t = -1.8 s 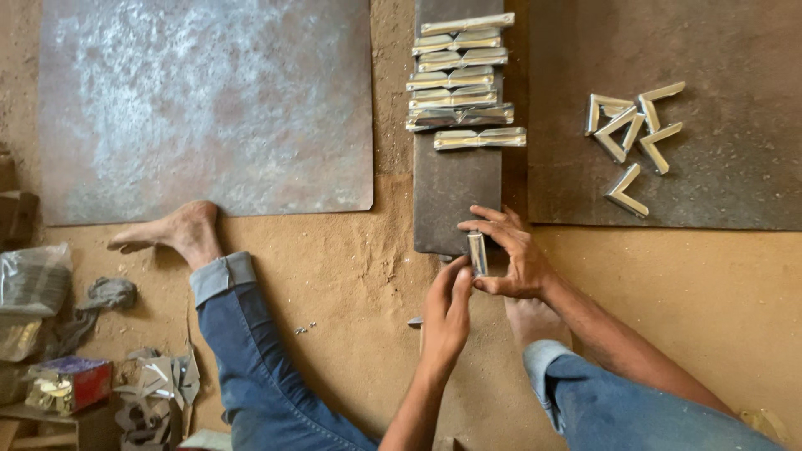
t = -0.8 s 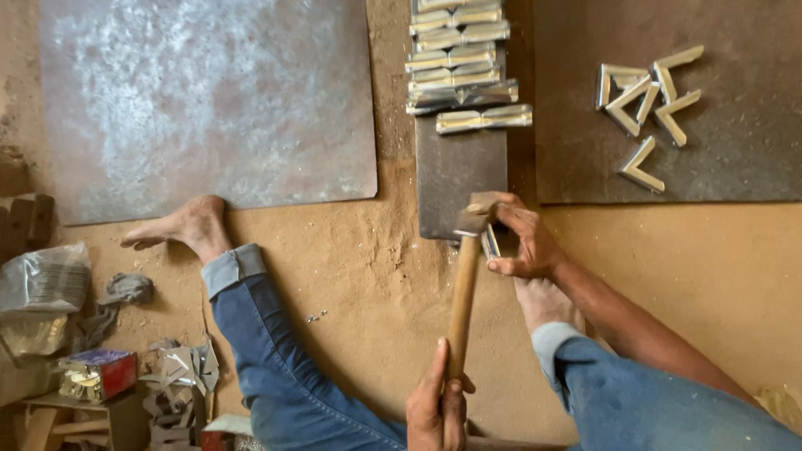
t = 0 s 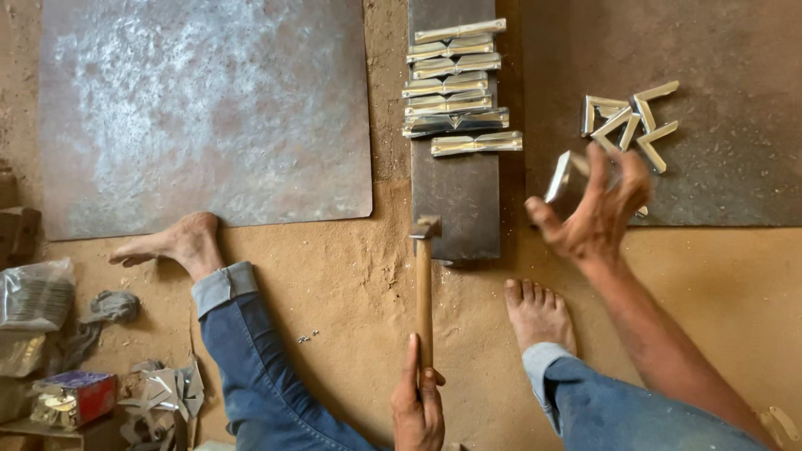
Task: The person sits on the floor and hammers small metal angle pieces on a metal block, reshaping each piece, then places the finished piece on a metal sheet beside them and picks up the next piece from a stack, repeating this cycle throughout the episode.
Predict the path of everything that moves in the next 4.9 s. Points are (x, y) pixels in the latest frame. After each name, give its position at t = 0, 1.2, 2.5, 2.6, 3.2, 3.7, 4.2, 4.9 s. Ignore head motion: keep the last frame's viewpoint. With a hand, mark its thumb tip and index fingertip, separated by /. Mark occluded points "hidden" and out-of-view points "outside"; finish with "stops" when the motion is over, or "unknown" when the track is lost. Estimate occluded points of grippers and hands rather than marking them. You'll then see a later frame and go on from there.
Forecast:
wooden-handled hammer: (424, 298) (427, 309) (433, 286) (434, 286) (419, 308) (445, 296) (428, 299) (435, 311)
shiny metal angle piece 1: (564, 175) (635, 139) stops
shiny metal angle piece 2: (476, 144) (485, 225) (486, 236) (491, 236) (483, 250) (483, 241) stops
left hand: (428, 370)/(411, 336) (424, 381)/(407, 350) (427, 354)/(412, 324) (428, 357)/(414, 331) (421, 378)/(403, 351) (430, 371)/(412, 339) (422, 365)/(403, 335) (424, 398)/(407, 366)
right hand: (529, 200)/(578, 151) (498, 240)/(503, 221) (499, 238)/(504, 245) (498, 235)/(504, 243) (504, 228)/(467, 229) (512, 263)/(497, 243) (503, 255)/(503, 239) (505, 259)/(502, 243)

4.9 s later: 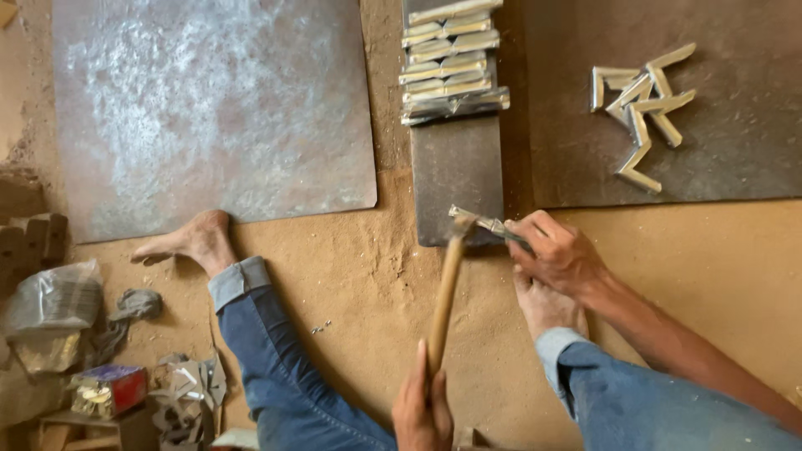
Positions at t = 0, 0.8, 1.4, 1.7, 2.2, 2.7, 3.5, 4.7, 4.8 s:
wooden-handled hammer: (445, 298) (436, 371) (436, 371) (433, 341) (438, 303) (430, 286) (422, 296) (426, 283) (419, 286)
shiny metal angle piece 2: (491, 225) (491, 323) (478, 256) (474, 248) (481, 215) (585, 137) (605, 123) stops
shiny metal angle piece 3: (455, 106) (455, 106) (455, 106) (455, 106) (455, 106) (455, 106) (476, 207) (482, 225) (485, 225)
left hand: (438, 384)/(419, 353) (481, 340)/(463, 330) (480, 254)/(495, 248) (452, 344)/(422, 313) (440, 385)/(412, 348) (437, 352)/(416, 324) (425, 370)/(401, 345) (428, 353)/(405, 331) (425, 358)/(401, 336)
right hand: (513, 243)/(510, 227) (500, 300)/(528, 312) (477, 291)/(463, 228) (472, 277)/(467, 220) (466, 246)/(490, 182) (532, 135)/(574, 88) (496, 212)/(499, 198) (504, 235)/(517, 226) (504, 213)/(484, 198)

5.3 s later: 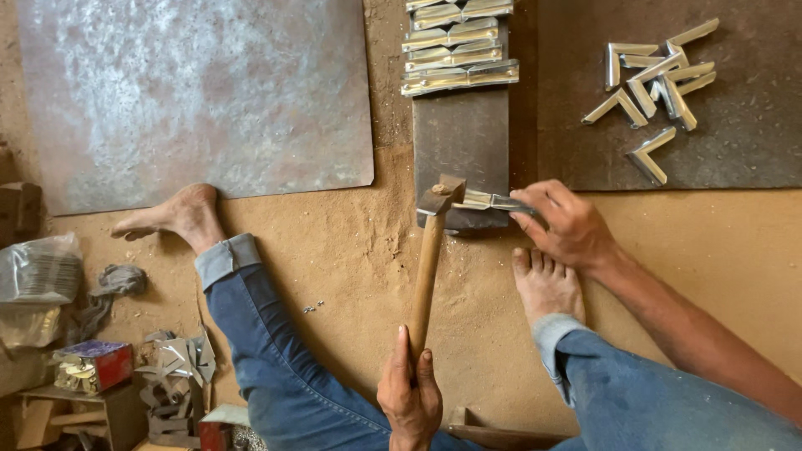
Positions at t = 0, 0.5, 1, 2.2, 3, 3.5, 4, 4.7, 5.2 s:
wooden-handled hammer: (426, 273) (435, 275) (440, 268) (431, 341) (431, 341) (431, 341) (427, 342) (436, 247) (434, 268)
shiny metal angle piece 3: (491, 202) (500, 212) (505, 211) (488, 239) (482, 261) (468, 238) (473, 193) (475, 187) (666, 69)
left hand: (423, 352)/(401, 329) (425, 344)/(404, 317) (429, 337)/(408, 312) (434, 413)/(411, 379) (481, 282)/(481, 289) (470, 244)/(485, 235) (439, 374)/(420, 345) (436, 324)/(417, 289) (441, 333)/(414, 300)
right hand: (515, 220)/(515, 199) (521, 233)/(512, 216) (515, 227)/(517, 211) (524, 242)/(502, 244) (504, 245)/(488, 243) (473, 274)/(456, 207) (461, 237)/(479, 178) (463, 218)/(487, 161) (501, 59)/(506, 45)

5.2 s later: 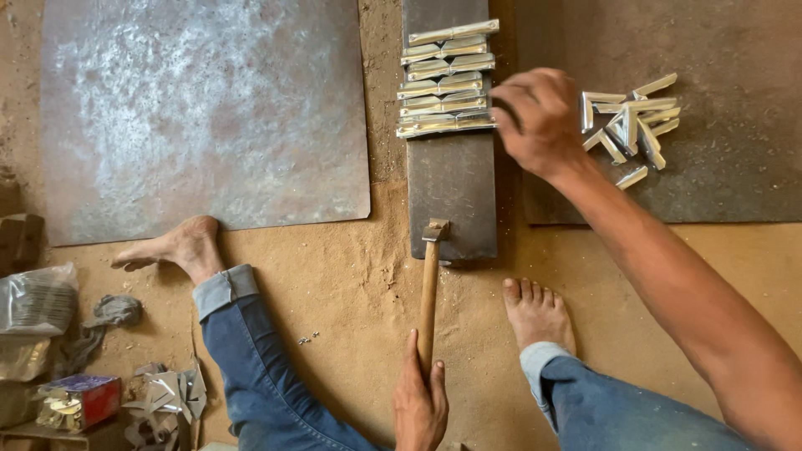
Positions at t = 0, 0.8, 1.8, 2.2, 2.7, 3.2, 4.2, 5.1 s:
wooden-handled hammer: (429, 298) (420, 300) (426, 295) (430, 289) (419, 310) (444, 314) (442, 310) (430, 350)
shiny metal angle piece 4: (449, 128) (464, 178) (480, 242) (485, 244) (484, 251) (492, 243) (487, 242) (467, 310)
shiny metal angle piece 5: (449, 121) (452, 162) stops
left hand: (436, 363)/(409, 330) (425, 367)/(402, 336) (419, 363)/(402, 332) (425, 359)/(408, 331) (420, 383)/(403, 357) (433, 392)/(416, 363) (430, 371)/(415, 342) (451, 358)/(426, 318)
right hand: (488, 108)/(492, 96) (494, 172)/(495, 173) (500, 248)/(500, 247) (495, 248)/(502, 247) (514, 228)/(475, 225) (506, 259)/(501, 243) (503, 255)/(504, 243) (498, 292)/(497, 310)

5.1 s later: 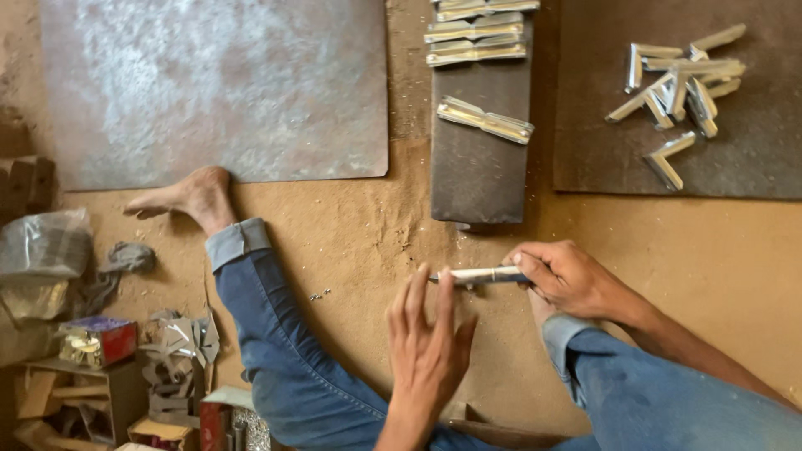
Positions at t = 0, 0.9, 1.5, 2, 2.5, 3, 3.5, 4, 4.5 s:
wooden-handled hammer: (446, 313) (446, 313) (433, 338) (442, 252) (434, 260) (459, 257) (446, 248) (457, 247) (435, 264)
shiny metal angle piece 4: (484, 276) (486, 227) (486, 194) (491, 194) (652, 153) stops
shiny metal angle piece 5: (485, 120) (485, 120) (485, 120) (485, 120) (479, 125) (504, 199) (507, 197) (518, 197) (514, 206)
left hand: (467, 322)/(445, 281) (494, 231)/(506, 232) (434, 371)/(420, 332) (436, 327)/(413, 291) (436, 327)/(412, 296) (441, 331)/(420, 295) (434, 313)/(415, 280) (440, 314)/(423, 284) (430, 334)/(411, 307)
right hand: (519, 259)/(516, 277) (483, 271)/(477, 192) (472, 241)/(496, 174) (474, 230)/(504, 175) (497, 133)/(499, 122) (522, 203)/(528, 202) (522, 206)/(523, 203) (527, 200)/(531, 209) (549, 182)/(501, 182)

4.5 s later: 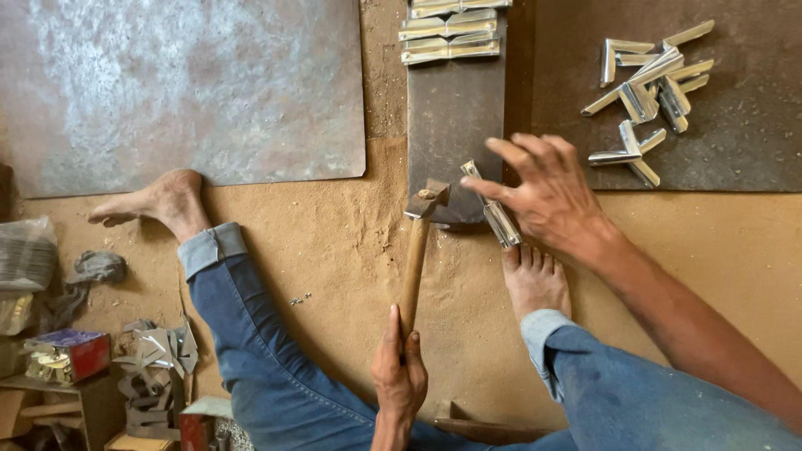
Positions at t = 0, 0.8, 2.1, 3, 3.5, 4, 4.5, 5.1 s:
wooden-handled hammer: (414, 266) (435, 264) (418, 334) (418, 334) (418, 334) (418, 334) (414, 335) (432, 272)
shiny metal angle piece 5: (491, 205) (490, 210) (477, 243) (495, 292) (503, 295) (478, 230) (481, 222) (469, 201)
left hand: (413, 334)/(393, 308) (415, 329)/(397, 298) (436, 409)/(416, 378) (502, 309)/(479, 304) (510, 311)/(494, 306) (465, 254)/(470, 237) (430, 395)/(402, 345) (428, 344)/(409, 308)
right hand: (526, 179)/(479, 180) (513, 230)/(499, 214) (514, 245)/(497, 240) (500, 242)/(513, 280) (500, 245)/(504, 282) (478, 259)/(466, 203) (485, 251)/(471, 202) (454, 233)/(479, 177)

